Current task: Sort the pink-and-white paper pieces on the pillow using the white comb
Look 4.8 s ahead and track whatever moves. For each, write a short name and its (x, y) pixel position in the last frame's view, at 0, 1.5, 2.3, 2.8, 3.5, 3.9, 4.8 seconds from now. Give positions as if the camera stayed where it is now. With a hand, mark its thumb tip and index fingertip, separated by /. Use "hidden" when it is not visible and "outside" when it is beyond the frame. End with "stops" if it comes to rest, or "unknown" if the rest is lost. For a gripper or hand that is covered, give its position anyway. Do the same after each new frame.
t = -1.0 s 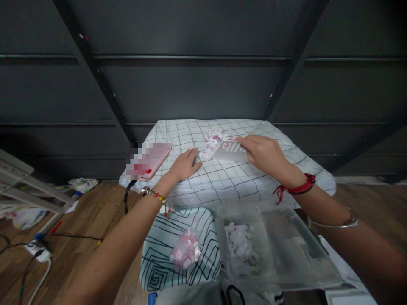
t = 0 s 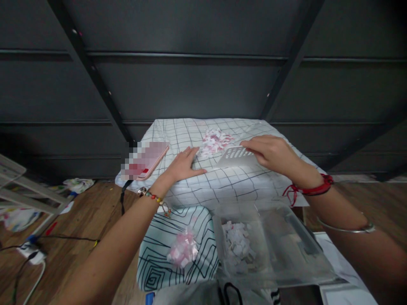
white plastic comb: (237, 156) (231, 147) (229, 145) (224, 145) (222, 152) (226, 150) (227, 149)
left hand: (206, 172)/(199, 148) (202, 164)/(195, 147) (201, 164)/(196, 149) (201, 163)/(196, 148) (196, 162)/(196, 149) stops
right hand: (251, 149)/(236, 148) (246, 143)/(233, 141) (245, 142)/(232, 141) (240, 140)/(227, 138) (239, 147)/(224, 145) (243, 146)/(229, 143) (244, 145)/(230, 143)

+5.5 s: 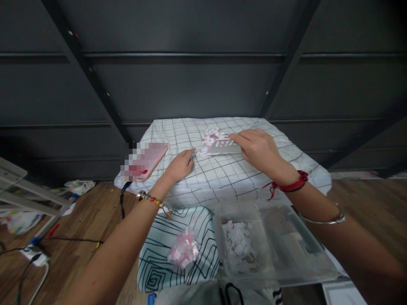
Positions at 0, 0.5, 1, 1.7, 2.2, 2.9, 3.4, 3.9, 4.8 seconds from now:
white plastic comb: (225, 146) (222, 148) (224, 146) (222, 148) (221, 150) (216, 152) (215, 155) (210, 158) (213, 170)
left hand: (190, 160)/(195, 149) (190, 160)/(195, 149) (190, 160)/(195, 149) (191, 161)/(200, 154) (190, 161)/(198, 155) (189, 160)/(197, 154) (186, 159)/(192, 151) (181, 158)/(188, 148) (182, 159)/(189, 149)
right hand: (243, 142)/(227, 140) (238, 142)/(225, 142) (240, 139)/(227, 139) (239, 142)/(224, 140) (238, 142)/(222, 140) (234, 148)/(218, 147) (233, 150)/(216, 149) (229, 153)/(211, 153) (231, 164)/(218, 165)

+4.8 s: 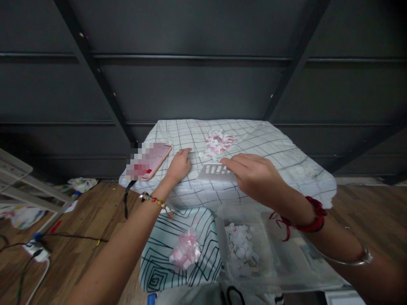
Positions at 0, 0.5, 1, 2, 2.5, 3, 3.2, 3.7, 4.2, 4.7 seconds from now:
white plastic comb: (218, 171) (227, 160) (230, 148) (225, 147) (227, 148) (230, 150) (234, 146) (235, 144) (235, 144) (228, 151)
left hand: (186, 159)/(193, 150) (187, 160)/(193, 152) (197, 161)/(197, 153) stops
right hand: (237, 166)/(223, 167) (244, 154)/(229, 150) (247, 145)/(235, 141) (240, 142)/(225, 140) (246, 144)/(232, 142) (247, 145)/(230, 143) (251, 142)/(238, 140) (252, 142)/(238, 139) (253, 141)/(240, 138) (245, 146)/(230, 143)

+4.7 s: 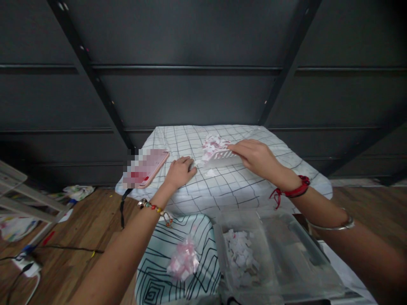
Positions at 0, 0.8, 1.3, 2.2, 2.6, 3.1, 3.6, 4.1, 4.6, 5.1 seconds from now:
white plastic comb: (224, 157) (236, 163) (247, 166) (209, 153) (217, 155) (219, 153) (218, 158) (220, 157) (215, 164) (228, 162)
left hand: (195, 168)/(194, 162) (195, 167)/(194, 162) (195, 168)/(195, 162) (186, 167)/(191, 161) stops
right hand: (240, 152)/(226, 150) (252, 155)/(237, 156) (261, 155)/(246, 155) (221, 146)/(211, 148) (232, 149)/(217, 148) (236, 148)/(220, 146) (237, 151)/(219, 150) (240, 154)/(224, 151) (234, 158)/(217, 156) (242, 156)/(227, 155)

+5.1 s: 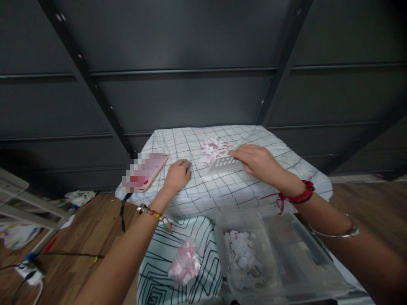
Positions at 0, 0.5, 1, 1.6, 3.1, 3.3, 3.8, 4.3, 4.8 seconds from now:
white plastic comb: (226, 164) (233, 161) (239, 160) (226, 169) (244, 161) (230, 157) (225, 154) (222, 154) (217, 157)
right hand: (240, 157)/(225, 156) (251, 156)/(236, 154) (259, 156)/(243, 154) (248, 163)/(229, 163) (260, 153)/(246, 152) (246, 149)/(232, 148) (242, 150)/(228, 148) (240, 152)/(225, 150) (236, 154)/(220, 153)

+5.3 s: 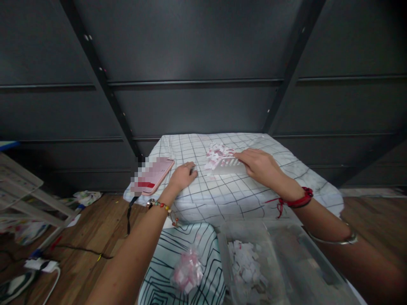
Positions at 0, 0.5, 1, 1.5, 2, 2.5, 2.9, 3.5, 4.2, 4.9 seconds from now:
white plastic comb: (229, 164) (227, 162) (232, 170) (231, 174) (236, 176) (216, 189) (223, 179) (201, 218) (211, 213) (239, 170)
left hand: (195, 171)/(197, 167) (195, 171)/(197, 167) (195, 171)/(198, 168) (197, 173)/(199, 171) (194, 192)/(193, 178) (193, 191)/(193, 178) unknown
right hand: (246, 161)/(231, 158) (245, 159)/(231, 157) (247, 166)/(234, 163) (252, 169)/(235, 167) (253, 173)/(241, 170) (237, 183)/(224, 183) (240, 174)/(227, 173) (216, 215)/(210, 219) (227, 208)/(220, 212) (256, 165)/(242, 160)

